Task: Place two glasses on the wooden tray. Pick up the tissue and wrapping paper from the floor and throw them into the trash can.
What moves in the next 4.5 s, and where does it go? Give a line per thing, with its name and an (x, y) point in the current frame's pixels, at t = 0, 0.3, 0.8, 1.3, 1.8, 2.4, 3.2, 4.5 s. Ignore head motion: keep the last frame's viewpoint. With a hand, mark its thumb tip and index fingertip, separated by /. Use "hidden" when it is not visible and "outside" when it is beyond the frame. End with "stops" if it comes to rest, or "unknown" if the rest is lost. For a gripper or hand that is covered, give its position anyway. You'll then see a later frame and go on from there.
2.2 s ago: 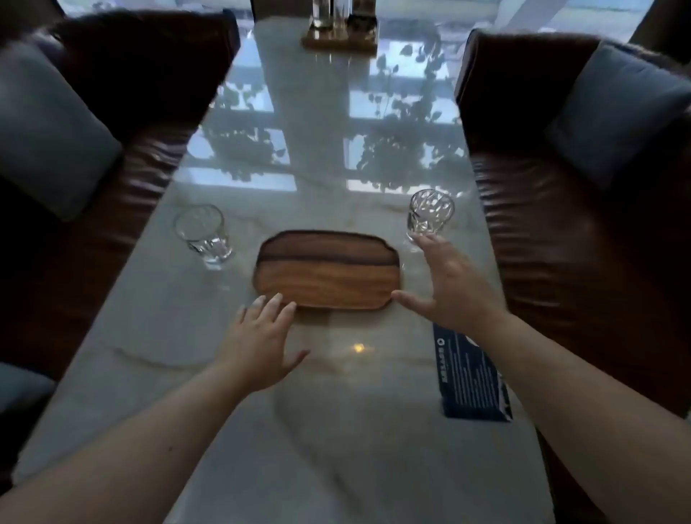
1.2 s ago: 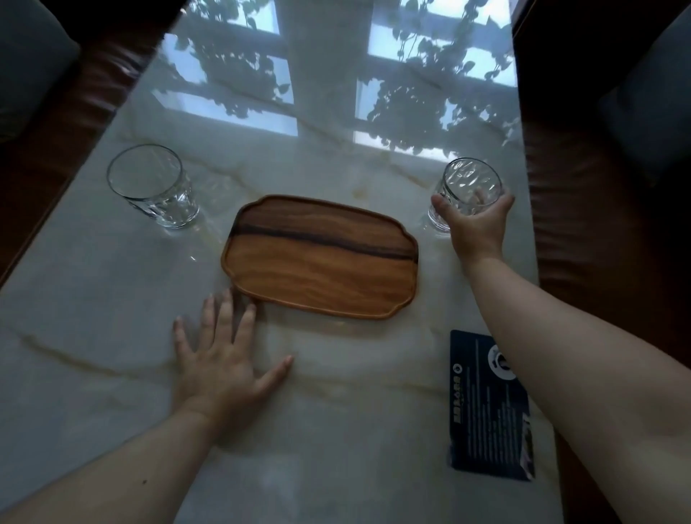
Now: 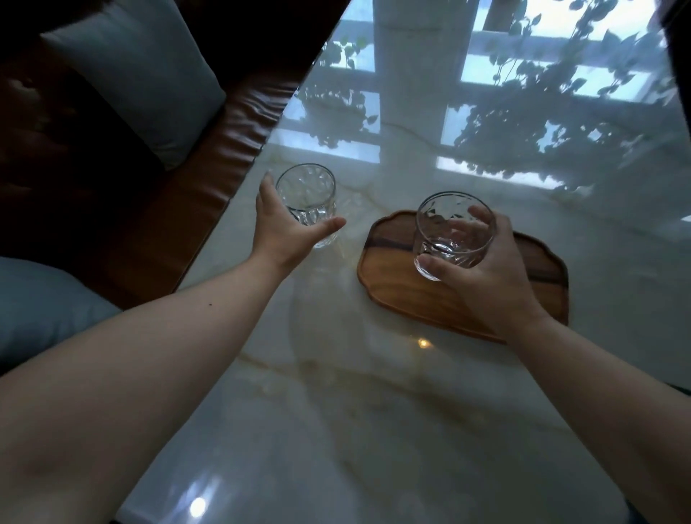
clear drinking glass: (451, 234) (459, 227) (521, 249) (521, 255) (519, 259) (511, 264) (511, 264) hidden
clear drinking glass: (309, 201) (323, 197) (436, 216) (425, 225) (413, 234) (413, 238) (413, 238) hidden
left hand: (342, 218)/(273, 174) (350, 213)/(300, 176) (461, 250)/(415, 185) (449, 260)/(405, 199) (439, 275)/(389, 206) (400, 440)/(394, 315) outside outside
right hand: (421, 264)/(463, 211) (425, 254)/(472, 204) (484, 274)/(534, 230) (483, 280)/(534, 236) (486, 292)/(544, 240) (473, 449)/(567, 356) outside outside

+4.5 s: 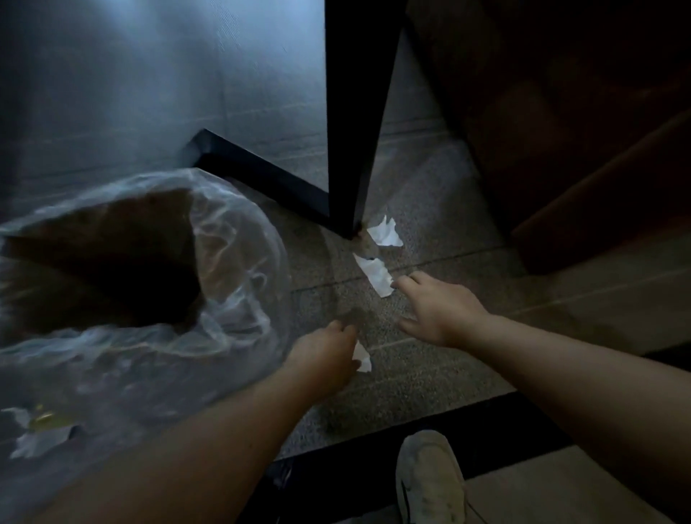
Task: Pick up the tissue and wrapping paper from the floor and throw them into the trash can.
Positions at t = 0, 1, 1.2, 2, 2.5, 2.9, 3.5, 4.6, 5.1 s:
small white tissue scrap: (362, 358) (360, 291) (368, 284) (385, 275) (145, 284) (105, 292) hidden hidden hidden
long white tissue scrap: (376, 274) (375, 277) (380, 255) (399, 258) (278, 273) (122, 286) hidden hidden hidden
jagged white tissue scrap: (384, 232) (384, 232) (384, 232) (395, 253) (281, 236) (118, 249) hidden hidden hidden
yellow snack wrapper: (49, 418) (49, 418) (49, 418) (49, 418) (49, 418) (49, 418) (49, 418) (40, 417) outside
white tissue piece: (41, 442) (41, 442) (41, 442) (41, 442) (41, 442) (41, 442) (41, 442) (41, 442) (81, 441)
left hand: (358, 359)/(350, 335) (363, 288)/(351, 293) (370, 280)/(357, 286) (385, 275)/(376, 277) (147, 280)/(136, 281) (101, 277)/(95, 274) outside (41, 466)/(33, 454) outside
right hand: (391, 314)/(391, 276) (374, 276)/(369, 265) (377, 257)/(379, 252) (396, 262)/(400, 262) (283, 253)/(289, 252) (105, 253)/(126, 253) outside (97, 448)/(97, 412) (122, 421)/(114, 411)

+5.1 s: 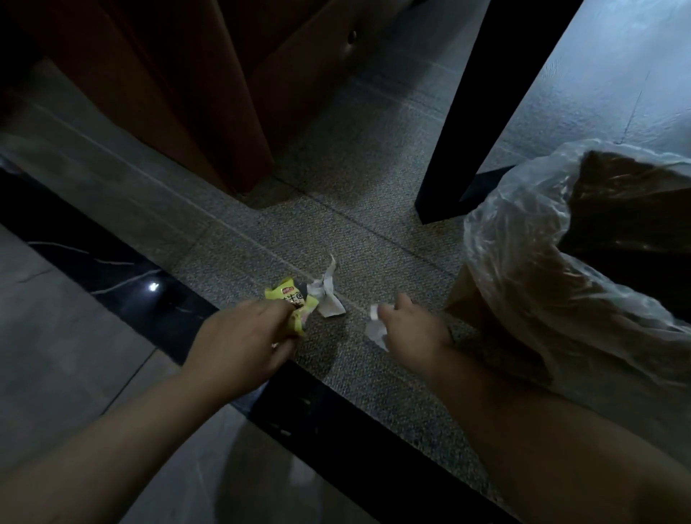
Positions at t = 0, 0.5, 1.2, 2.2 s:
yellow snack wrapper: (292, 301) (233, 305) (234, 309) outside
white tissue piece: (377, 327) (321, 307) (319, 313) outside
twisted white tissue strip: (327, 293) (324, 276) (330, 273) outside
left hand: (297, 343)/(288, 321) (252, 331)/(236, 321) (253, 331)/(239, 316) outside
right hand: (388, 333)/(385, 318) (326, 299)/(332, 301) (327, 300)/(328, 294) outside

